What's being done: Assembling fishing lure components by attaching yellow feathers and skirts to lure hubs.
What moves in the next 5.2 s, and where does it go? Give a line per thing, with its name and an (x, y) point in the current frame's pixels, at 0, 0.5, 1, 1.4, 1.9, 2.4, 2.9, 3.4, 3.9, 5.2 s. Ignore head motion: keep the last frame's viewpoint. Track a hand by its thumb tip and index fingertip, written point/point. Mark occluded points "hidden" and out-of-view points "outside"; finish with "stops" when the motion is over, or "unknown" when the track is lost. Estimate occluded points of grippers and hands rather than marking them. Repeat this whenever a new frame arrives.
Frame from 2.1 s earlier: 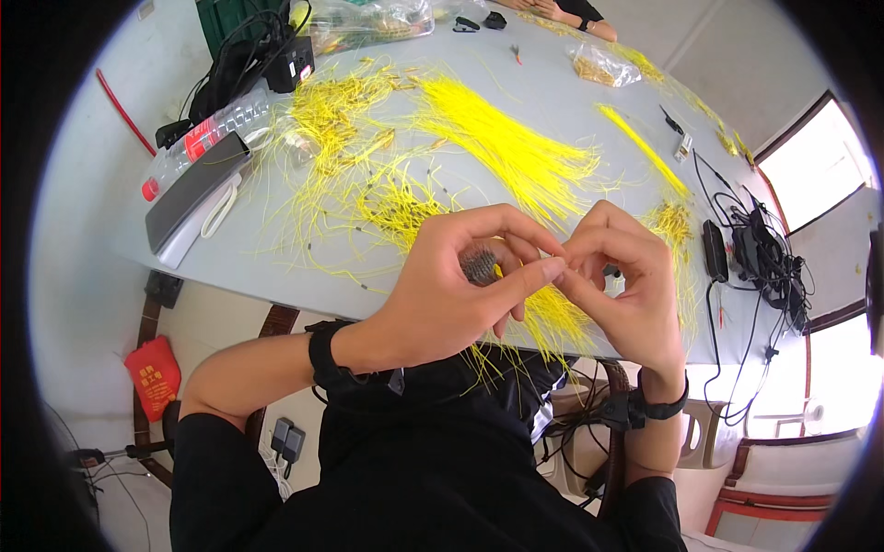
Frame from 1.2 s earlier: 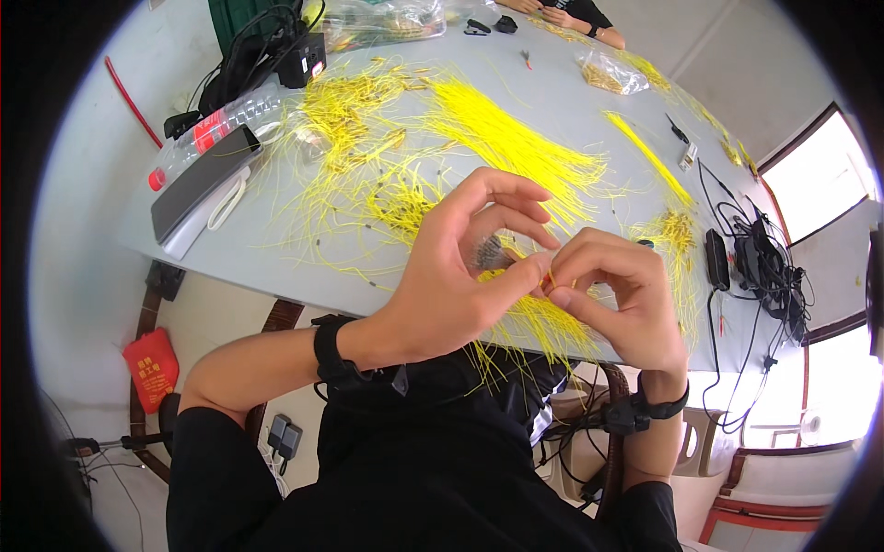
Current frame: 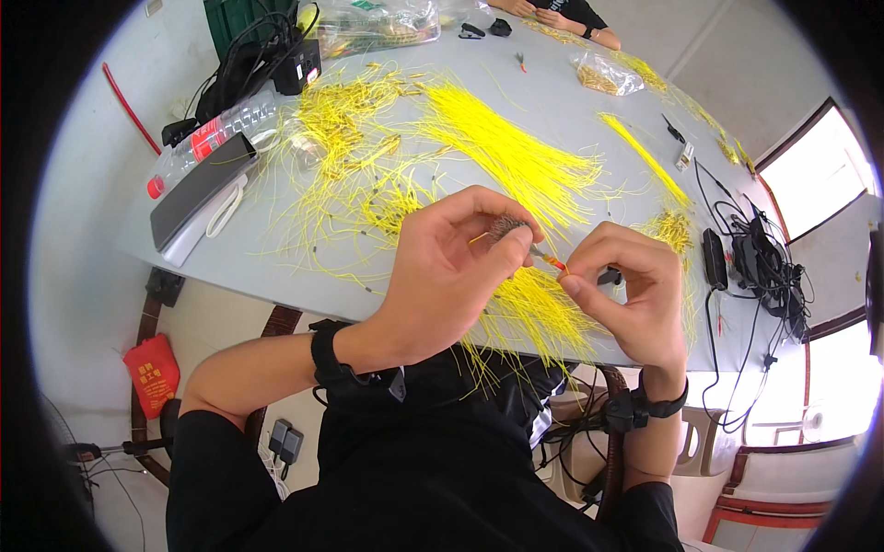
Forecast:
bunch of gray beads on red-tipped wire holder: (510, 232) (509, 238) (498, 245) (494, 244) (496, 244) (491, 258) (490, 256) (511, 261) (498, 249) (498, 257)
yellow line with brass fitting: (555, 259) (556, 254) (560, 257) (575, 251) (570, 246) (573, 240) (572, 246) (571, 244) (581, 241) (573, 251)
left hand: (520, 236)/(530, 224) (536, 249)/(544, 232) (541, 251)/(550, 234) (539, 245)/(548, 235) (543, 249)/(553, 238) (548, 261)/(556, 250) (548, 267)/(554, 260) (551, 273)/(555, 257) (541, 273)/(548, 261) (545, 264)/(549, 256)
right hand: (568, 283)/(572, 278) (563, 282)/(570, 277) (563, 281)/(570, 279) (573, 271)/(569, 268) (570, 271)/(564, 269) (569, 260)/(564, 258) (555, 274)/(561, 267) (563, 257)/(570, 259) (572, 252)/(577, 258) (587, 243)/(574, 240)

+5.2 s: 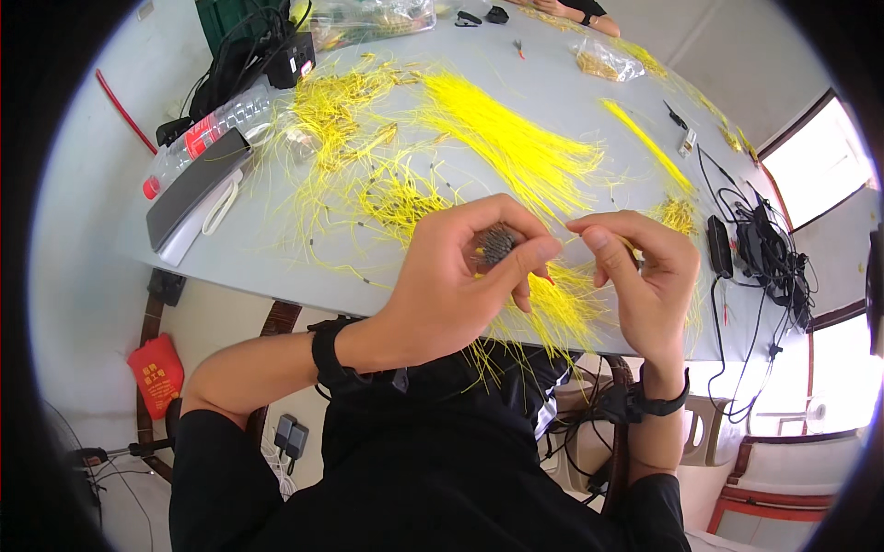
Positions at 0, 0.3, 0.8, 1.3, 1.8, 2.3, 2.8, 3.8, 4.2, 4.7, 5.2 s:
bunch of gray beads on red-tipped wire holder: (497, 247) (474, 230) (481, 273) (480, 260) (483, 256) (507, 271) (503, 262) (504, 267) (491, 259) stops
yellow line with brass fitting: (575, 239) (625, 228) hidden hidden hidden hidden hidden hidden hidden hidden hidden
yellow line with brass fitting: hidden hidden hidden hidden (587, 271) (574, 275) (569, 260) (581, 264) (566, 242) (565, 268) (560, 269)
left hand: (546, 253)/(550, 244) (526, 220)/(523, 222) (544, 266)/(538, 266) (540, 252)/(532, 259) (539, 254)/(538, 252) (549, 290)/(558, 267) (554, 277)/(553, 268) (557, 283)/(556, 280) (552, 268)/(556, 242) (551, 276)/(558, 254) (551, 271)/(552, 252)
right hand: (590, 231)/(576, 228) (649, 226)/(641, 228) (568, 223)/(553, 203) (585, 238)/(588, 233) (595, 245)/(603, 236) (586, 292)/(594, 277) (581, 262)/(577, 233) (590, 247)/(586, 232) (573, 253)/(574, 242) (548, 288)/(551, 279) (558, 285)/(560, 276)

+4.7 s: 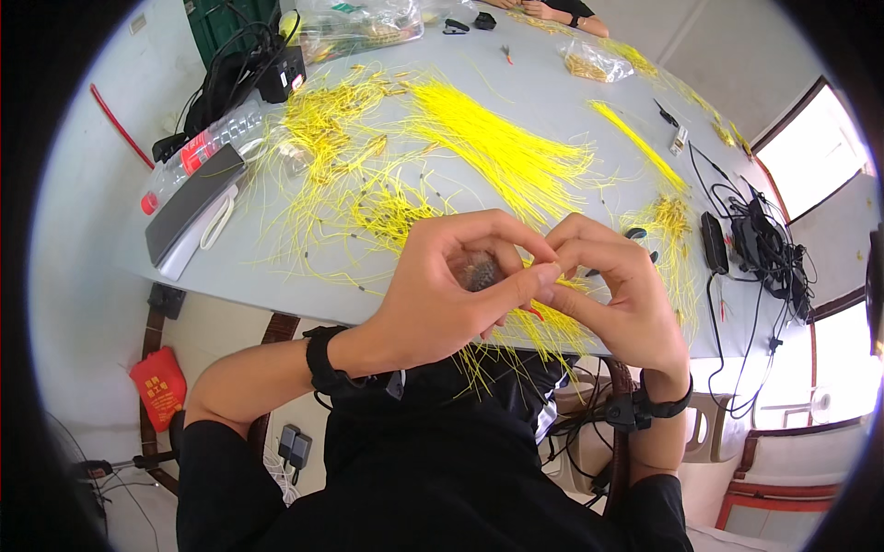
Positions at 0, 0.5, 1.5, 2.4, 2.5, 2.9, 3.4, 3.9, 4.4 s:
bunch of gray beads on red-tipped wire holder: (479, 275) (477, 268) (499, 234) (502, 232) (501, 232) (494, 249) (501, 239) stops
yellow line with brass fitting: (555, 270) (550, 272) (540, 274) (543, 267) (543, 266) (548, 272) (557, 260) (562, 249) (571, 233)
left hand: (541, 279)/(548, 257) (540, 274)/(542, 256) (505, 238)/(532, 241) (511, 231)/(533, 233) (511, 233)/(532, 235) (519, 247)/(533, 247) (530, 243)/(550, 232) (525, 244)/(539, 227) (528, 240)/(544, 223)
right hand: (539, 292)/(542, 282) (548, 288)/(550, 279) (546, 302)/(553, 294) (547, 291)/(558, 286) (547, 293)/(557, 288) (544, 294)/(552, 291) (547, 285)/(554, 280) (553, 275)/(558, 271) (566, 252)/(576, 246)

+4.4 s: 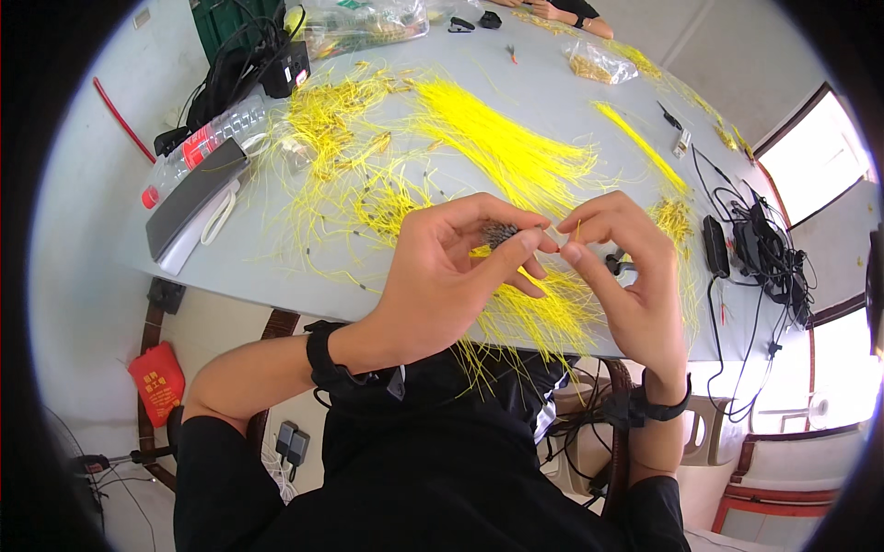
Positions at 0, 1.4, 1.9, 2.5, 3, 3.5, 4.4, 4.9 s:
bunch of gray beads on red-tipped wire holder: (503, 236) (504, 259) (504, 258) (503, 259) (506, 260) (506, 261) stops
yellow line with brass fitting: (575, 235) (552, 243) (553, 243) (554, 244) (552, 245) (551, 246) (545, 261) (554, 259)
left hand: (532, 242)/(548, 225) (538, 266)/(548, 250) (537, 265)/(547, 249) (537, 268)/(547, 251) (537, 268)/(547, 252) (536, 268)/(545, 256) (540, 280)/(545, 273) (541, 275)/(546, 271)
right hand: (569, 254)/(579, 248) (568, 254)/(580, 251) (570, 250)/(585, 249) (571, 250)/(585, 249) (568, 255)/(582, 252) (569, 254)/(584, 253) (566, 269)/(578, 263) (558, 275)/(560, 251)

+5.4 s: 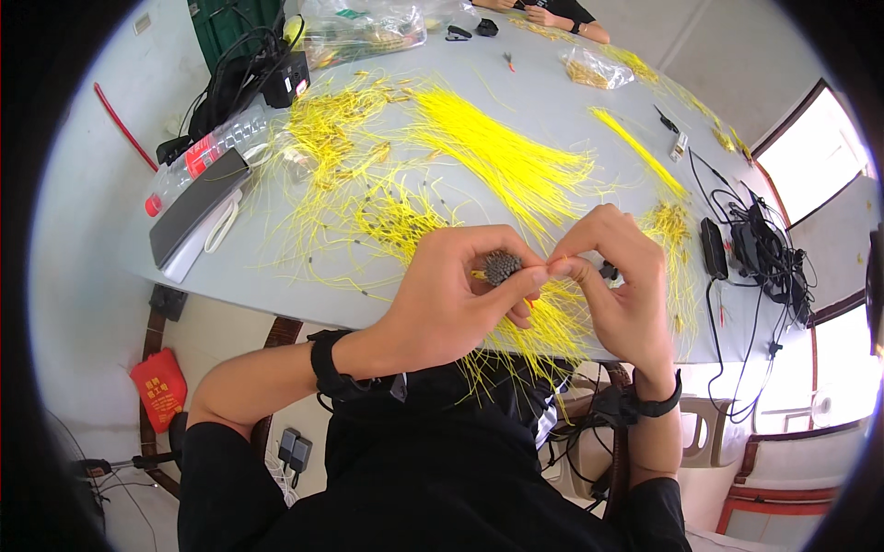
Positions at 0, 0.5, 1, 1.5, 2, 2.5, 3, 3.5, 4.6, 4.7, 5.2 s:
bunch of gray beads on red-tipped wire holder: (501, 266) (494, 260) (497, 261) (504, 261) (503, 280) (504, 320) (510, 286) (499, 273) (487, 276) (485, 274) (509, 238)
yellow line with brass fitting: (550, 264) (560, 252) (577, 248) (612, 242) hidden hidden hidden hidden hidden hidden hidden
yellow line with brass fitting: hidden hidden hidden hidden hidden hidden hidden (599, 222) (563, 262) (563, 258) (565, 247)
left hand: (543, 278)/(540, 281) (542, 273)/(534, 276) (545, 273)/(537, 276) (547, 271)/(539, 278) (540, 290)/(543, 284) (548, 324)/(553, 322) (543, 303)/(546, 301) (543, 285)/(547, 271) (547, 279)/(556, 265) (546, 275)/(555, 260) (529, 260)/(525, 207)
right hand: (560, 264)/(567, 263) (570, 246)/(577, 246) (593, 237)/(600, 241) (638, 219)/(637, 228) (697, 211)/(682, 210) (577, 250)/(543, 232) (610, 235)/(596, 224) (619, 243)/(613, 225) (550, 281)/(549, 259) (550, 279)/(554, 265) (562, 273)/(565, 270)

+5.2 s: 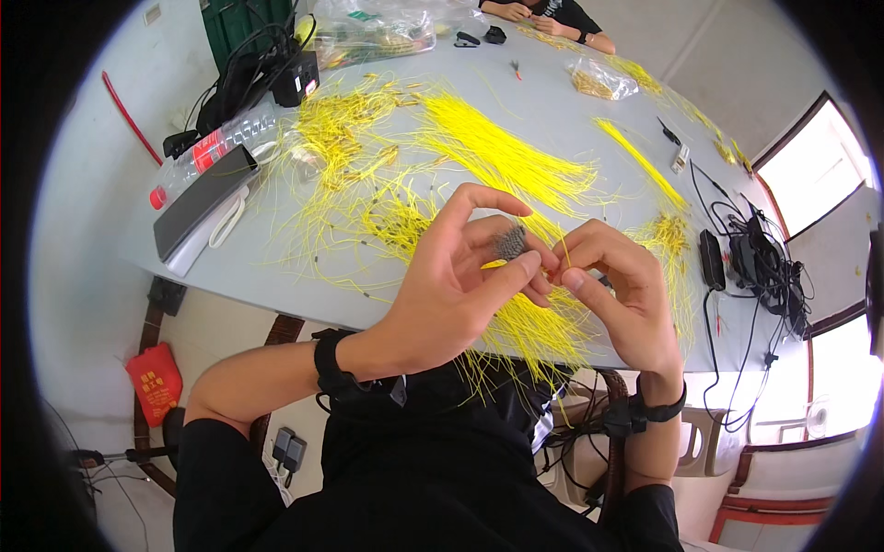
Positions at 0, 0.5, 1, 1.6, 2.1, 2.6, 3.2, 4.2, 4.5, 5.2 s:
bunch of gray beads on red-tipped wire holder: (512, 244) (512, 241) (512, 245) (510, 246) (508, 247) (507, 247) (504, 254) (489, 251) (490, 252) (484, 273)
yellow line with brass fitting: (566, 254) (554, 266) (551, 264) (549, 262) (547, 259) (547, 261) (540, 263) (555, 259) stops
left hand: (532, 266)/(529, 214) (516, 248)/(532, 213) (516, 249)/(530, 237) (524, 253)/(530, 236) (526, 256)/(531, 240) (527, 254)/(534, 241) (531, 262)/(537, 247) (533, 250)/(541, 245) (535, 252)/(541, 248) (543, 285)/(542, 284)
right hand: (563, 279)/(566, 277) (558, 290)/(564, 285) (556, 287)/(565, 283) (553, 285)/(562, 284) (551, 284)/(561, 283) (551, 286)/(561, 285) (546, 294)/(556, 290) (560, 289)/(565, 283) (560, 288)/(563, 282) (550, 283)/(559, 278)

